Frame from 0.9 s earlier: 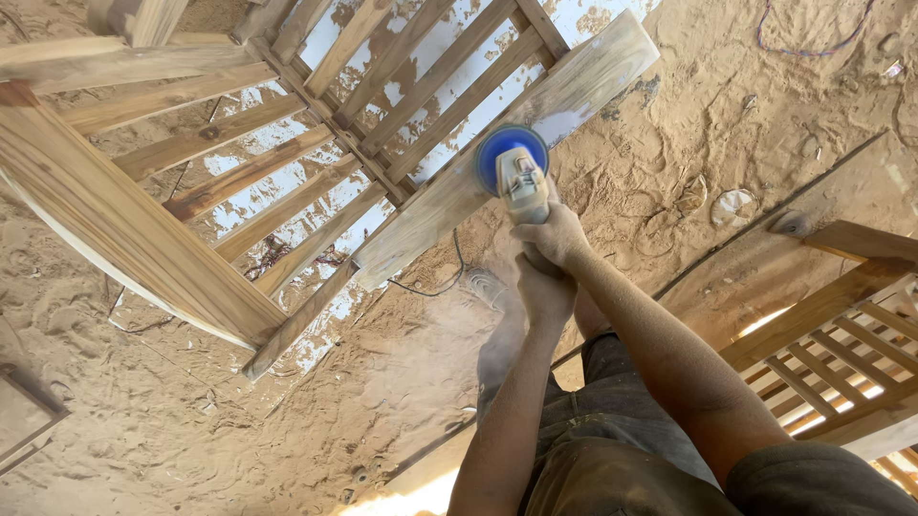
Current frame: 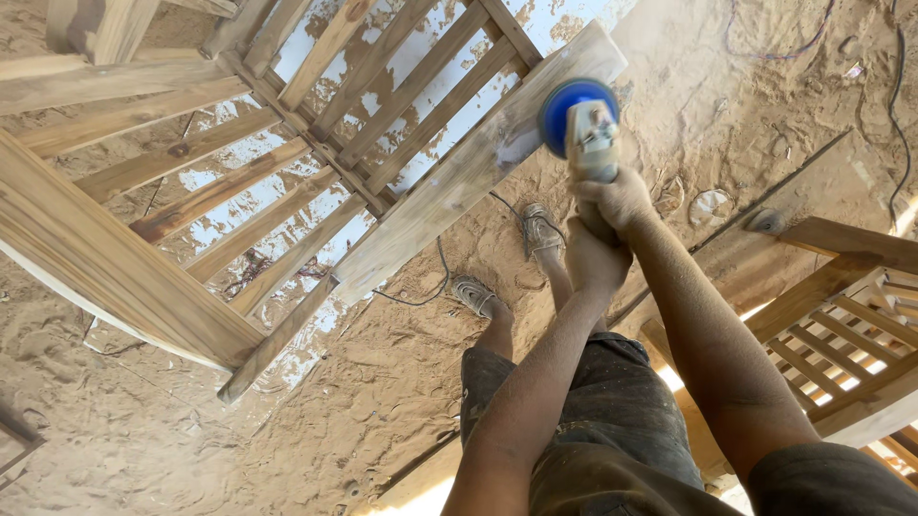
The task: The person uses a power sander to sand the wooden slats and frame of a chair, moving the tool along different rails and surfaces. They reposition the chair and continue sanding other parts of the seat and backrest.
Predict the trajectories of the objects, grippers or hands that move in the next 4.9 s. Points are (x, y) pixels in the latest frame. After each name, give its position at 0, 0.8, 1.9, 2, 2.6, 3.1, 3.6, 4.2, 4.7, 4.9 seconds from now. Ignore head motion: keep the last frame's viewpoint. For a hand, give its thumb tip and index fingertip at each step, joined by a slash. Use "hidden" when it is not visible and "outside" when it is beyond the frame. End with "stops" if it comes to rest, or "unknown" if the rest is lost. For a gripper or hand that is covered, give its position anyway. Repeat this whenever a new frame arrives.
power sander with blue disc: (591, 148) (530, 178) (562, 177) (537, 197) (580, 163) (509, 224) (524, 206) (517, 227) (513, 206) (572, 163)
left hand: (626, 233)/(587, 221) (571, 260)/(529, 246) (604, 261)/(569, 247) (596, 268)/(559, 251) (611, 247)/(576, 237) (574, 287)/(535, 279) (574, 281)/(535, 271) (578, 289)/(539, 281) (581, 268)/(547, 262) (600, 257)/(562, 242)
right hand: (574, 190)/(581, 180) (516, 225)/(522, 210) (547, 226)/(555, 211) (534, 243)/(540, 228) (560, 209)/(566, 192) (509, 269)/(515, 249) (517, 256)/(524, 241) (517, 272)/(523, 252) (514, 252)/(519, 238) (549, 212)/(556, 200)

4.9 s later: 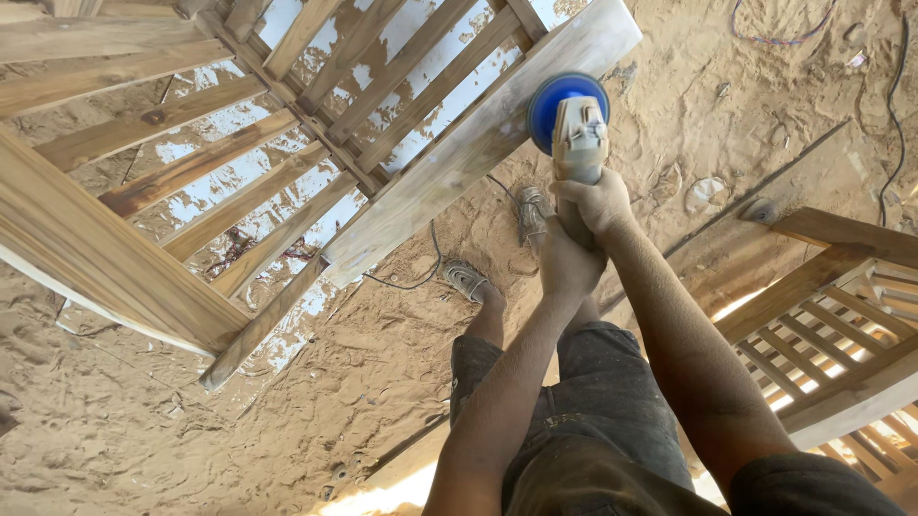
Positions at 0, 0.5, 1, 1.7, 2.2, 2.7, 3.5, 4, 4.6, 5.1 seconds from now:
power sander with blue disc: (578, 143) (474, 217) (596, 80) (466, 208) (498, 223) (482, 218) (389, 305) (526, 185) (504, 182) (622, 70)
left hand: (602, 242)/(564, 227) (543, 278)/(497, 271) (614, 189)/(568, 173) (520, 276)/(486, 268) (556, 285)/(544, 281) (527, 294)/(496, 283) (461, 331)/(437, 334) (555, 273)/(531, 263) (570, 246)/(537, 243) (639, 185)/(603, 170)
right hand: (553, 194)/(560, 182) (476, 262)/(484, 246) (568, 124)/(572, 122) (461, 255)/(475, 236) (496, 272)/(503, 259) (474, 269)/(484, 249) (401, 341)/(409, 318) (513, 230)/(526, 212) (507, 229)/(516, 213) (604, 125)/(604, 115)

